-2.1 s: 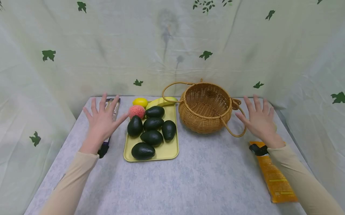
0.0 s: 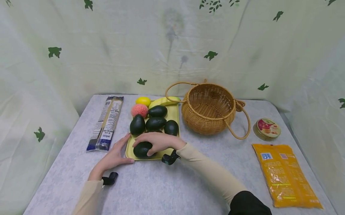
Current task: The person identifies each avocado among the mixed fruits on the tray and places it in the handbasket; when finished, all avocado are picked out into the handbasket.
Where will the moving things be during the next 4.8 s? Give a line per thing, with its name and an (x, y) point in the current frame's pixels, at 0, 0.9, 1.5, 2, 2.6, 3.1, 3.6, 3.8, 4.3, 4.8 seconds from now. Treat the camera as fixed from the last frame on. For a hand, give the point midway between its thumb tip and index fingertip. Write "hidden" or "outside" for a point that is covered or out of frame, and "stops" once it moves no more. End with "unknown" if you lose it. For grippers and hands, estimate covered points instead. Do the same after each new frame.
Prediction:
dark green avocado: (144, 150) (145, 148) (165, 125) (194, 102) (213, 103) (212, 110) (203, 111) stops
right hand: (137, 150) (139, 150) (161, 121) (192, 97) (206, 100) (205, 105) (202, 100) (198, 101) (176, 114) (156, 132)

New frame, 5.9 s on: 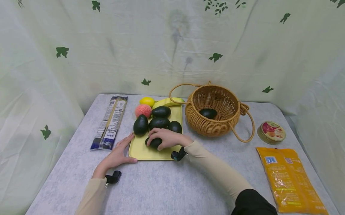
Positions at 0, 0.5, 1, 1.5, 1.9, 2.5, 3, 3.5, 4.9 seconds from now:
dark green avocado: (155, 142) (156, 136) (175, 117) (202, 104) (218, 101) (219, 107) hidden hidden hidden
right hand: (149, 147) (149, 135) (170, 112) (199, 99) (214, 97) (213, 105) (212, 104) (209, 102) (166, 128)

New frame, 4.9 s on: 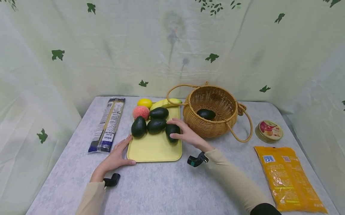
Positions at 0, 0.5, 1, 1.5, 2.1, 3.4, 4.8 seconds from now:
dark green avocado: (172, 132) (172, 133) (171, 135) (173, 129) (202, 104) (201, 104) (208, 105)
right hand: (164, 129) (161, 132) (161, 136) (166, 128) (195, 100) (192, 100) (173, 108)

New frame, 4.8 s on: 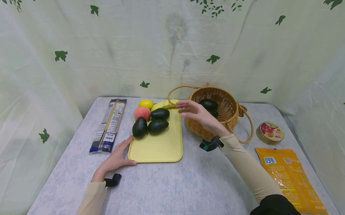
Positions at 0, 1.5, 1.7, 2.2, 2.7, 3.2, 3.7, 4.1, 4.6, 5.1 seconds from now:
dark green avocado: (158, 127) (157, 127) (158, 128) (162, 132) (166, 125) (187, 108) (217, 101) (226, 102) (227, 107) (218, 116)
right hand: (174, 109) (151, 132) (152, 132) (154, 132) (160, 123) (184, 105) (213, 95) (221, 97) (219, 102) (216, 102)

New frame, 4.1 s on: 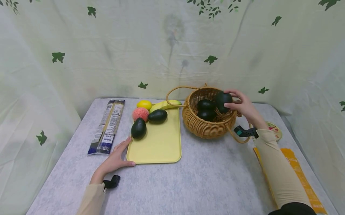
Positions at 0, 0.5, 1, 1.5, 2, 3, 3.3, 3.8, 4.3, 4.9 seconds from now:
dark green avocado: (224, 102) (225, 106) (216, 116) stops
dark green avocado: (139, 129) (139, 129) (139, 129) (139, 129) (139, 129) (139, 129) (139, 130) (140, 131) (150, 125) (184, 107)
right hand: (219, 97) (217, 102) (214, 103) (202, 102) (173, 109) (137, 126) (132, 128) (132, 129) (142, 121) (180, 103)

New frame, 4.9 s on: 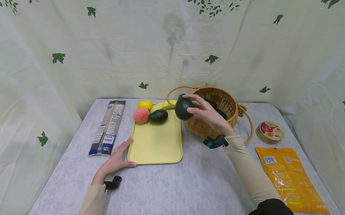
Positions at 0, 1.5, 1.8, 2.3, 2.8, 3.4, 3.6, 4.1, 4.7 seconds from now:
dark green avocado: (184, 107) (207, 110) (203, 110) (203, 112) hidden hidden hidden hidden hidden
right hand: (180, 103) (201, 104) (197, 106) (197, 103) (174, 103) (153, 113) (151, 114) (150, 117) (150, 118)

